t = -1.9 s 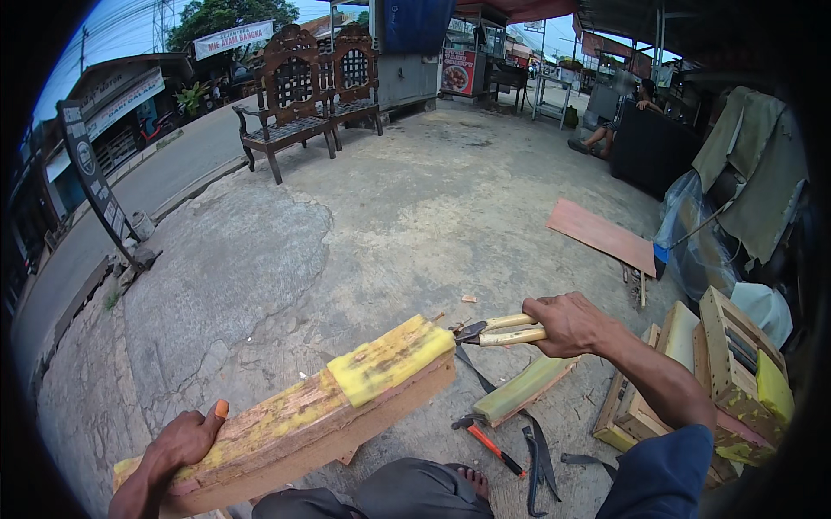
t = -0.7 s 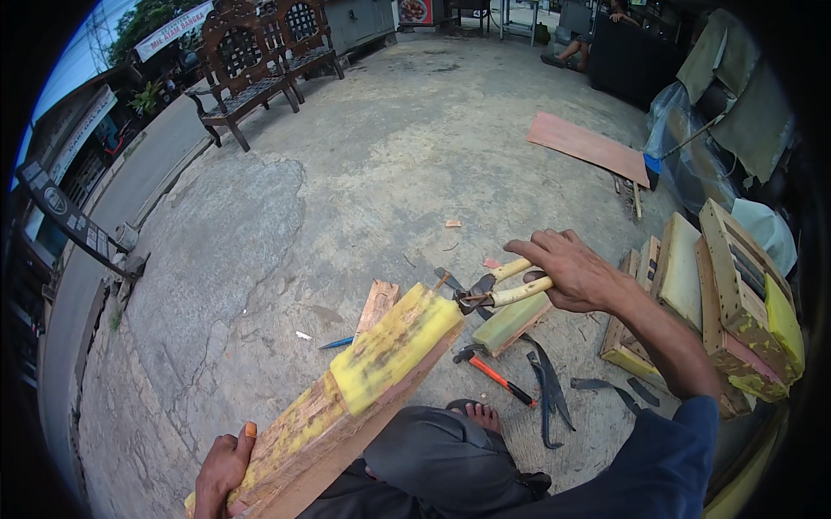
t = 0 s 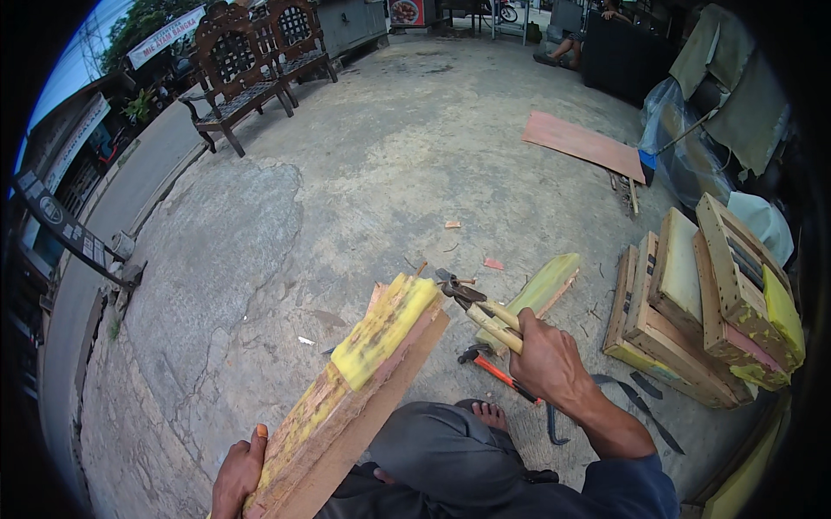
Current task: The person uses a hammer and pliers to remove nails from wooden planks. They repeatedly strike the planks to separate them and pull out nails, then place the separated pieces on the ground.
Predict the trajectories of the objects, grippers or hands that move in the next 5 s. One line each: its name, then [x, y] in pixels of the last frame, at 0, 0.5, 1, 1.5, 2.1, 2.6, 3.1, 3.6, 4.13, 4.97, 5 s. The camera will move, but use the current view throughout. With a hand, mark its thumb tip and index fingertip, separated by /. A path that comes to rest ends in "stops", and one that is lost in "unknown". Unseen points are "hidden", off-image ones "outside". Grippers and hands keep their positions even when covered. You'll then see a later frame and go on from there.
long plank with yellow foam: [332, 396] [331, 423] [324, 428] [334, 432] [338, 427] [350, 422] [355, 448] [379, 466] [370, 446] stops
plain wooden slat: [364, 418] [315, 489] [302, 493] [312, 492] hidden hidden hidden hidden hidden hidden hidden
pliers with pale yellow handles: [487, 315] [585, 314] [521, 316] [511, 301] [495, 323] [533, 320] [537, 341] [555, 372] [561, 332] stops
left hand: [256, 428]/[247, 461] [238, 436]/[228, 459] [238, 431]/[237, 450] [226, 443]/[222, 474] [183, 452]/[189, 481] [179, 438]/[180, 468] [175, 460]/[173, 488] [192, 468]/[184, 488] [187, 454]/[176, 468] [199, 457]/[184, 459] [199, 457]/[184, 458]
right hand: [518, 346]/[529, 333] [581, 326]/[579, 328] [569, 314]/[530, 291] [558, 301]/[546, 274] [540, 333]/[543, 308] [565, 326]/[568, 307] [561, 348]/[565, 330] [567, 395]/[579, 380] [576, 337]/[573, 318] [573, 333]/[573, 312] [573, 332]/[572, 311]

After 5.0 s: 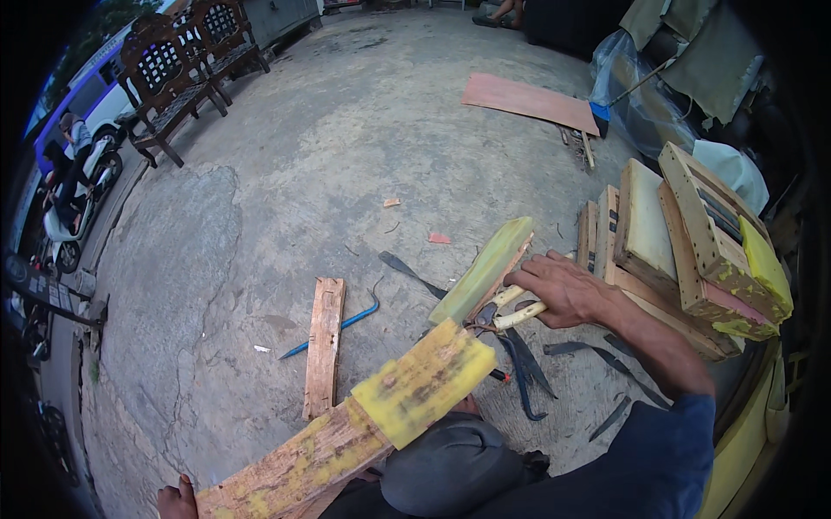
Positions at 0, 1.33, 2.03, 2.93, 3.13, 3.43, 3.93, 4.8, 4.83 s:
long plank with yellow foam: [345, 436] [201, 267] [314, 318] [297, 330] [304, 326] [308, 320] [295, 302] [290, 330] [289, 332]
plain wooden slat: hidden [262, 306] [338, 289] [334, 312] [345, 304] [349, 302] [359, 320] [345, 331] [341, 331]
pliers with pale yellow handles: [509, 309] [539, 358] stops
orange-handled claw hammer: [499, 375] [499, 375] [499, 375] [447, 347] [455, 350] [447, 348] [405, 357] [399, 354] [404, 349]
left hand: [188, 484]/[178, 487] [166, 397]/[211, 405] [354, 356]/[336, 356] [302, 371]/[329, 368] [316, 361]/[343, 355] [327, 356]/[345, 344] [328, 347]/[321, 337] [310, 366]/[323, 355] [306, 368]/[322, 354]
right hand: [529, 307]/[525, 285] [404, 385]/[394, 356] [352, 370]/[377, 337] [464, 368]/[472, 342] [475, 370]/[478, 360] [463, 373]/[467, 368] [437, 369]/[440, 358] [428, 370]/[439, 363] [434, 366]/[443, 358]

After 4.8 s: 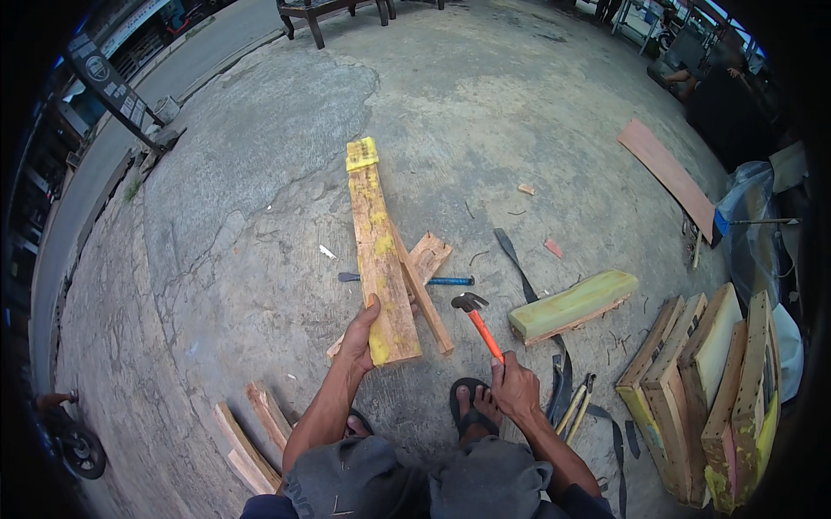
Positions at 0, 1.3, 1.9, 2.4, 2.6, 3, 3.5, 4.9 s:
long plank with yellow foam: [378, 253] [373, 301] [372, 254] [372, 180] [365, 133] [273, 173] [336, 252] [394, 228]
plain wooden slat: [413, 279] [426, 272] [398, 217] [401, 183] [283, 77] [310, 113] [310, 113] [294, 126]
orange-handled claw hammer: [486, 336] [490, 328] [515, 243] [501, 196] [746, 132] [567, 340] [523, 362] hidden
left hand: [376, 298]/[395, 293] [335, 374]/[364, 375] [364, 349]/[378, 321] [348, 339]/[371, 281] [334, 345]/[386, 285] [250, 352]/[306, 315] [327, 335]/[331, 307] [306, 263]/[296, 264]
right hand: [496, 366]/[506, 363] [503, 346]/[512, 328] [539, 290]/[536, 286] [471, 213]/[476, 221] [673, 168]/[640, 178] [546, 362]/[544, 370] [528, 379]/[539, 376] [358, 113]/[365, 104]

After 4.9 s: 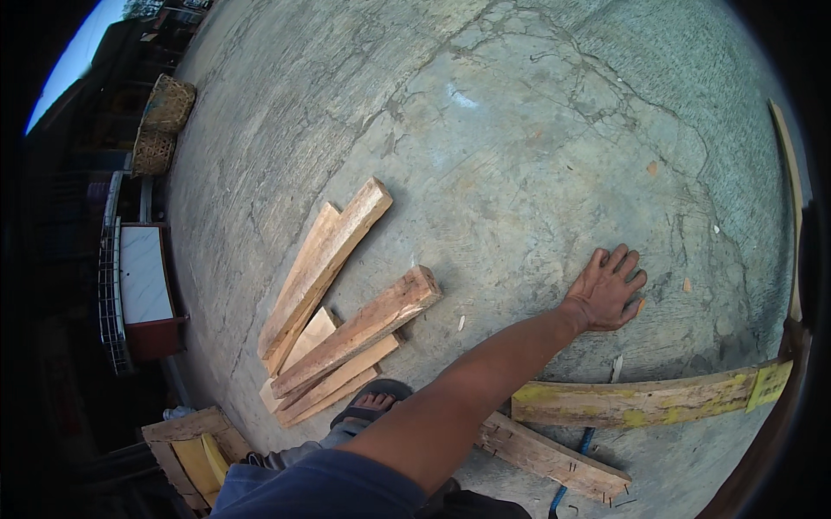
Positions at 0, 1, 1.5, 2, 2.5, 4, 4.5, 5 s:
long plank with yellow foam: [656, 401] [656, 401] [656, 401] [665, 415] [615, 460] [514, 491] [517, 493] [533, 487]
plain wooden slat: [792, 214] hidden [350, 297] [347, 501] stops
orange-handled claw hammer: hidden outside outside [470, 501] outside outside outside [441, 508]
left hand: [636, 305]/[636, 276] [611, 515]/[636, 488] [317, 290]/[309, 263] [591, 355]/[638, 339] [560, 491]/[561, 447] [448, 489]/[432, 509] [449, 484]/[430, 508] [417, 476]/[470, 454]
right hand: [790, 324]/[796, 329] outside [461, 496]/[480, 492] [448, 489]/[462, 493] outside/[463, 516] outside outside [426, 512]/[420, 505]

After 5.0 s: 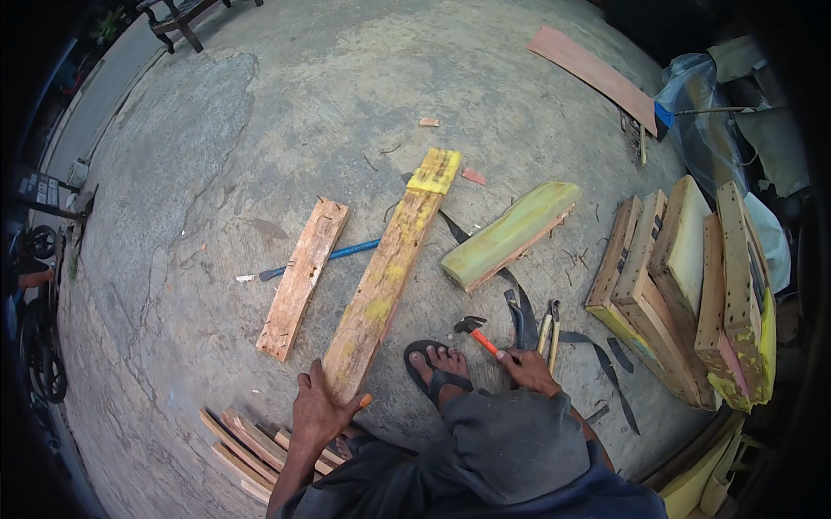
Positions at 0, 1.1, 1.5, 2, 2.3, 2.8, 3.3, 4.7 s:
long plank with yellow foam: [390, 272] [398, 320] [390, 332] [307, 292] [294, 280] [284, 271] [274, 271] [252, 459]
pliers with pale yellow handles: [549, 337] [480, 278] [454, 266] [386, 224] [388, 219] [383, 209] [386, 207] [560, 285]
left hand: [370, 402]/[321, 363] [338, 437]/[356, 411] [327, 437]/[366, 416] [177, 369]/[192, 364] [168, 337]/[174, 344] [152, 319]/[158, 334] [148, 311]/[154, 329] [284, 485]/[272, 489]
right hand: [502, 354]/[511, 361] [512, 289]/[480, 262] [488, 261]/[457, 238] [419, 206]/[421, 197] [415, 213]/[414, 204] [426, 197]/[419, 192] [420, 201]/[424, 193] [546, 298]/[555, 284]

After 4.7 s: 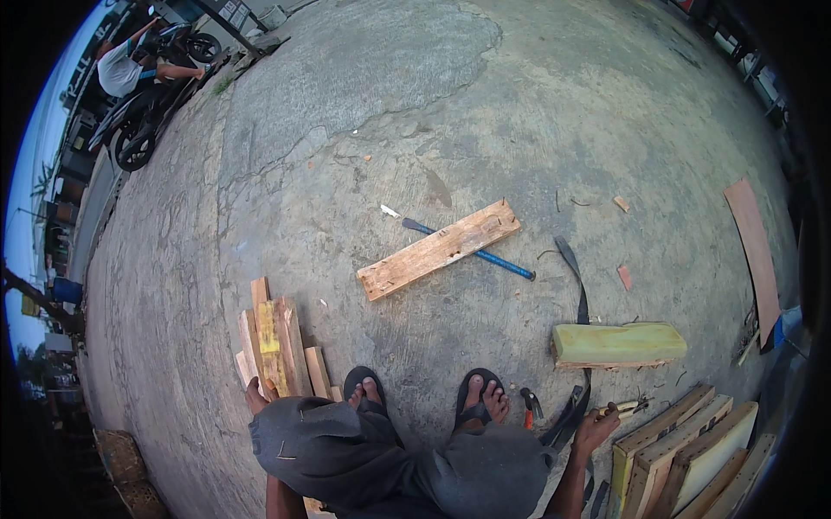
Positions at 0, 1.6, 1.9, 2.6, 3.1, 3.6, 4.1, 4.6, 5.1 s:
orange-handled claw hammer: [530, 413] [534, 405] [491, 284] [481, 255] [478, 263] [536, 226] [507, 247] [523, 279] [507, 255]
short plank with nails: [439, 249] [406, 296] [413, 298] [418, 304] [409, 303] [364, 323] [367, 322] [446, 273] [443, 281]
left hand: [275, 391]/[260, 386] [407, 339]/[373, 308] [419, 343]/[384, 316] [425, 344]/[387, 318] [412, 349]/[372, 318] [368, 362]/[332, 324] [363, 365]/[327, 327] [447, 317]/[413, 290] [445, 319]/[410, 295]
right hand: [594, 410]/[609, 404] [526, 420]/[537, 416] [492, 320]/[500, 312] [482, 277]/[495, 278] [479, 290]/[488, 296] [518, 257]/[504, 272] [499, 279]/[502, 285] [520, 305]/[525, 311] [511, 278]/[522, 278]

